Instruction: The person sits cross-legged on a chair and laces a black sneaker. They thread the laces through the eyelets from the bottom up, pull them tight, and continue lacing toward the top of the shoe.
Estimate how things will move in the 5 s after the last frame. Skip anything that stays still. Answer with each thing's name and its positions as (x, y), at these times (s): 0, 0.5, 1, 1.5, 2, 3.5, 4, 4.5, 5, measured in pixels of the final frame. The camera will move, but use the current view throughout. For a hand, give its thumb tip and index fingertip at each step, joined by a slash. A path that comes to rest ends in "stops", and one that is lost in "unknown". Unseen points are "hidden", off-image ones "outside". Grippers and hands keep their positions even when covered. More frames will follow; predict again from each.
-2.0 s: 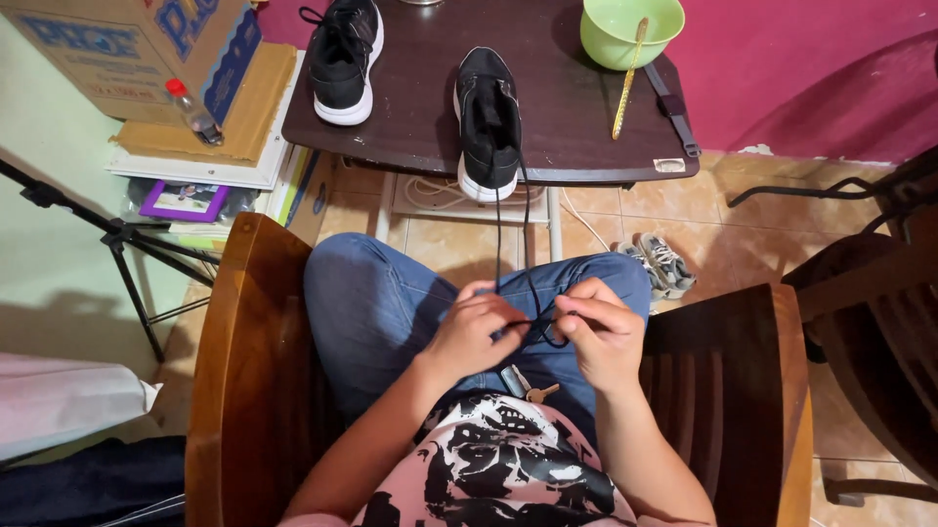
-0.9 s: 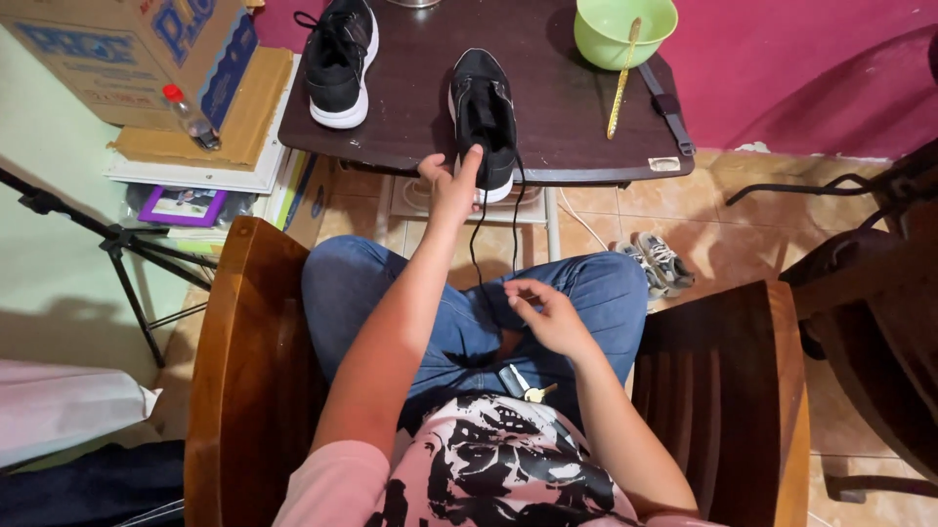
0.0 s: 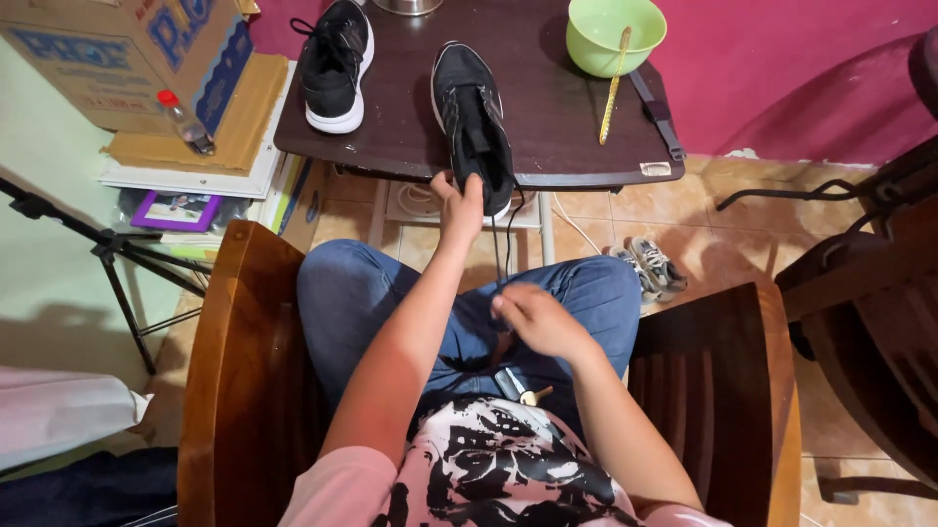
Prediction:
black sneaker with grey stripes: (472, 129) (472, 126) (469, 126) (470, 130) (471, 124) (301, 173) (310, 206) (505, 240) (543, 254)
black shoelace: (507, 249) (495, 236) (507, 232) (524, 218) (496, 249) (444, 295) (416, 348) (531, 151) (646, 260)
left hand: (476, 176)/(449, 174) (475, 169)/(447, 168) (463, 161)/(448, 162) (460, 165)/(449, 166) (460, 162)/(446, 164) (359, 237)/(292, 194) (358, 268)/(291, 215) (460, 296)/(454, 247) (495, 324)/(478, 256)
right hand: (490, 298)/(501, 316) (491, 225)/(500, 226) (510, 238)/(491, 251) (534, 232)/(520, 250) (499, 270)/(491, 285) (505, 332)/(505, 342) (499, 367)/(506, 381) (699, 168)/(668, 190) (603, 258)/(618, 228)

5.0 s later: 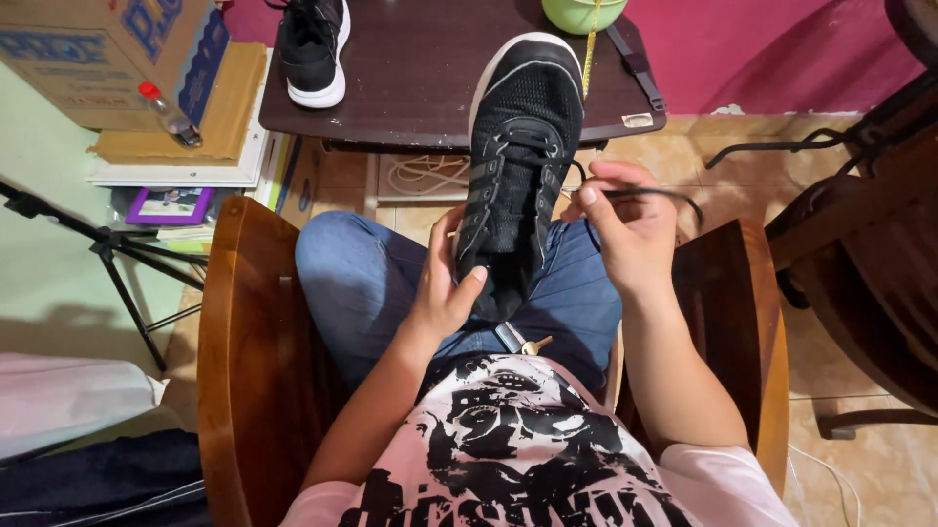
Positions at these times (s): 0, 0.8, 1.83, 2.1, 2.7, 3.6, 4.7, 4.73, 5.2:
black sneaker with grey stripes: (517, 173) (528, 184) (522, 183) (519, 181) (519, 186) (515, 192) (242, 135) (244, 136) (397, 142)
black shoelace: (623, 192) (618, 218) (595, 201) (595, 200) (590, 205) (547, 209) (412, 238) (414, 241) (470, 239)
left hand: (485, 269)/(464, 206) (496, 274)/(472, 212) (492, 277)/(463, 214) (491, 276)/(462, 214) (492, 277)/(464, 216) (492, 275)/(462, 219) (291, 220)/(231, 200) (296, 222)/(236, 200) (417, 247)/(360, 205)
right hand: (582, 194)/(595, 164) (576, 188)/(595, 182) (546, 196)/(577, 184) (563, 188)/(576, 178) (560, 192)/(584, 175) (541, 204)/(539, 193) (496, 330)/(494, 327) (496, 329)/(487, 323) (472, 261)/(476, 234)

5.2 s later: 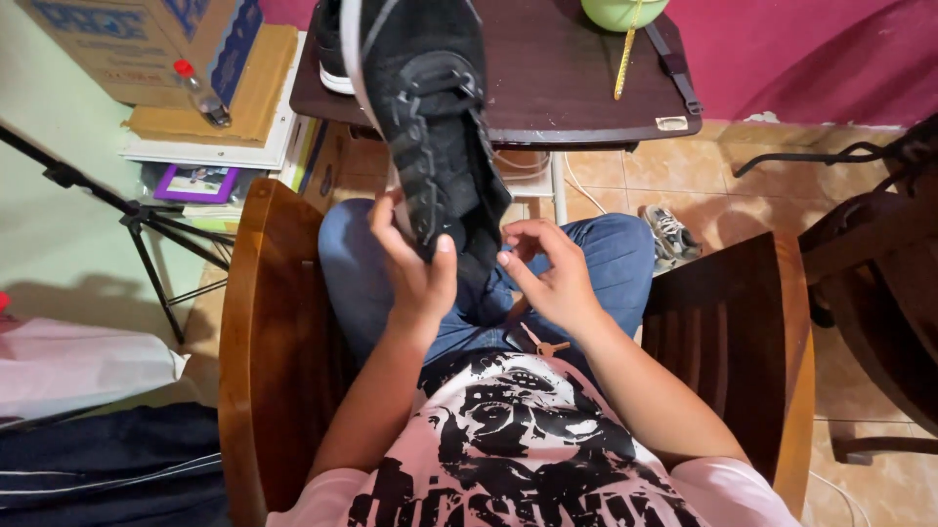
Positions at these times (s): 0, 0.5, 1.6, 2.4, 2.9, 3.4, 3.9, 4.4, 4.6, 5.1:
black sneaker with grey stripes: (432, 132) (473, 138) (460, 130) (459, 134) (489, 151) (449, 139) (370, 129) (495, 176) (525, 187) (537, 194)
black shoelace: (498, 234) (522, 219) (502, 261) (544, 246) (538, 212) (516, 215) (558, 268) (642, 232) (653, 204) (620, 206)
left hand: (445, 239)/(391, 193) (474, 252)/(423, 208) (456, 239)/(415, 198) (460, 246)/(419, 203) (481, 239)/(443, 203) (446, 218)/(400, 187) (374, 206)/(336, 185) (449, 244)/(434, 200) (472, 255)/(456, 206) (484, 265)/(467, 210)
right hand: (498, 257)/(504, 229) (520, 242)/(524, 238) (501, 294)/(516, 306) (559, 280)/(566, 286) (547, 242)/(532, 238) (536, 253)/(537, 264) (700, 401)/(700, 425) (801, 190)/(772, 181) (694, 206)/(722, 206) (636, 208)/(646, 197)

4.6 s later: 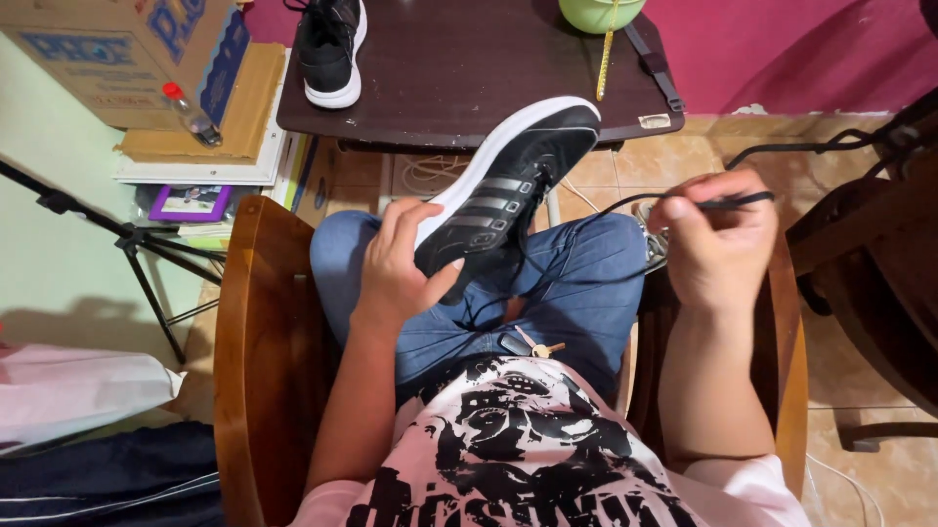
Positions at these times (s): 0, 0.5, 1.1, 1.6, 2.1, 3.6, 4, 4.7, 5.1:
black sneaker with grey stripes: (506, 190) (518, 196) (522, 201) (525, 201) (526, 203) (526, 203) (530, 205) stops
black shoelace: (630, 201) (599, 204) (614, 191) (621, 194) (629, 233) (620, 220) stops
left hand: (457, 259)/(439, 212) (470, 269)/(449, 215) (470, 275)/(455, 219) (469, 274)/(456, 220) (471, 276)/(456, 220) (473, 276)/(457, 220) (477, 279)/(461, 220) (479, 280)/(461, 222) (488, 279)/(466, 223)
right hand: (670, 200)/(698, 199) (614, 205)/(623, 194) (627, 192)/(635, 180) (619, 194)/(627, 186) (603, 218)/(591, 175) (578, 208)/(593, 199) (580, 205)/(594, 200) (573, 207)/(587, 195) (575, 204)/(596, 191)

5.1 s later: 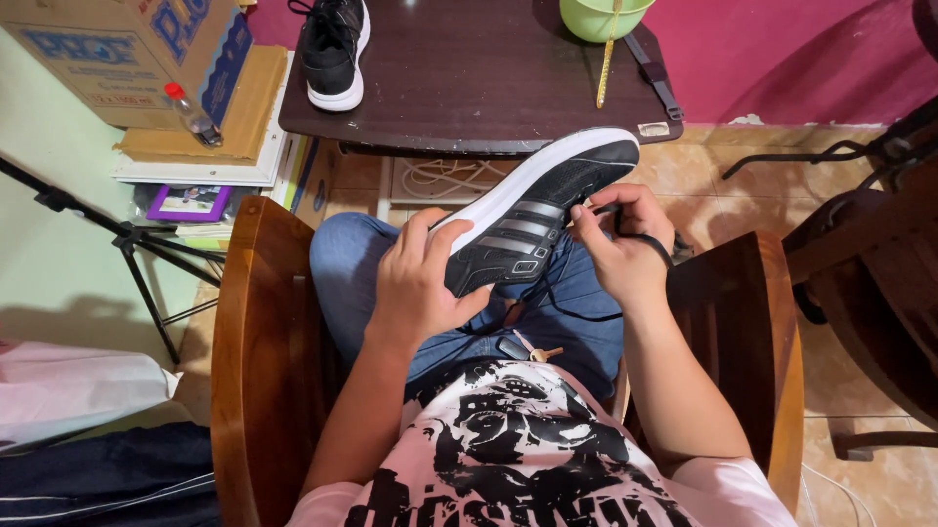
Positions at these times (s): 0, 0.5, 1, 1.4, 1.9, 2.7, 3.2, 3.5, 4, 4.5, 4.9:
black sneaker with grey stripes: (538, 211) (529, 199) (526, 189) (547, 206) (415, 137) (274, 142) (396, 138) (382, 136) (406, 140) (391, 136) (418, 138)
black shoelace: (619, 222) (607, 223) (603, 196) (614, 206) (475, 247) (427, 263) (482, 251) (478, 256) (482, 253) (463, 264) (469, 278)
left hand: (488, 282)/(468, 226) (480, 277)/(461, 221) (483, 269)/(458, 217) (502, 283)/(477, 227) (394, 230)/(362, 196) (316, 239)/(256, 205) (414, 266)/(361, 211) (404, 262)/(353, 213) (405, 260)/(363, 219) (398, 254)/(354, 206) (409, 261)/(369, 209)
right hand: (576, 209)/(597, 197) (568, 211)/(584, 196) (557, 221)/(562, 209) (570, 217)/(579, 209) (472, 348)/(471, 356) (474, 308)/(466, 281) (484, 269)/(477, 259) (485, 269)/(482, 271) (477, 279)/(485, 297) (478, 290)/(488, 311) (470, 310)/(476, 324)

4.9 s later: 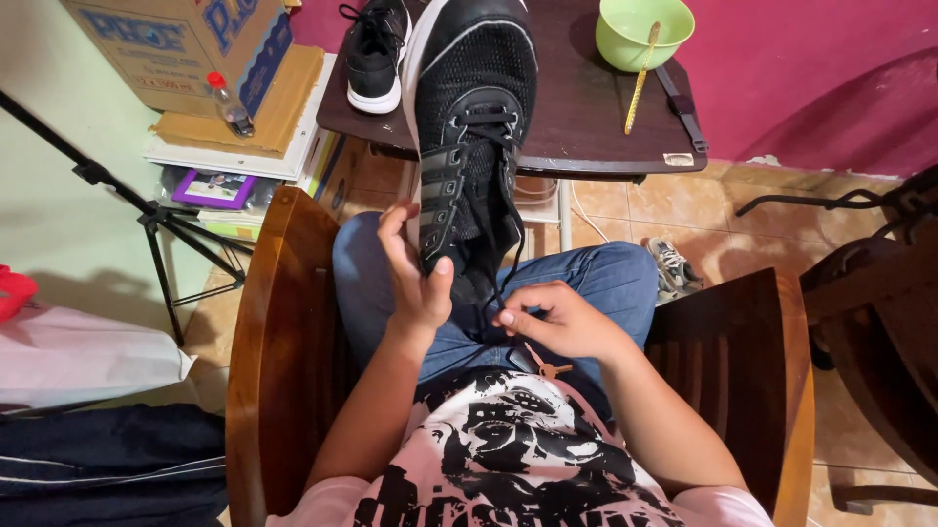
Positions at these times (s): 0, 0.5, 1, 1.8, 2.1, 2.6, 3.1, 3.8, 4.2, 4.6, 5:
black sneaker with grey stripes: (469, 146) (503, 154) (521, 182) (496, 175) (502, 172) (538, 197) (537, 195) (514, 182) (473, 178) (454, 173) (503, 201)
black shoelace: (501, 285) (532, 250) (520, 222) (439, 253) (499, 243) (480, 280) (520, 257) (536, 253) (614, 255) (567, 252) (656, 203)
left hand: (448, 263)/(412, 210) (471, 267)/(435, 217) (505, 267)/(470, 236) (490, 269)/(457, 231) (496, 270)/(462, 226) (514, 289)/(476, 236) (508, 286)/(471, 235) (490, 264)/(464, 225) (449, 248)/(435, 220) (430, 243)/(420, 214) (460, 242)/(465, 226)
right hand: (500, 317)/(504, 332) (521, 277)/(531, 282) (433, 302)/(425, 288) (514, 282)/(517, 261) (517, 286)/(511, 272) (552, 253)/(559, 202) (551, 272)/(544, 271) (535, 294)/(555, 310) (787, 370)/(780, 370) (897, 278)/(865, 303) (767, 195)/(740, 190)

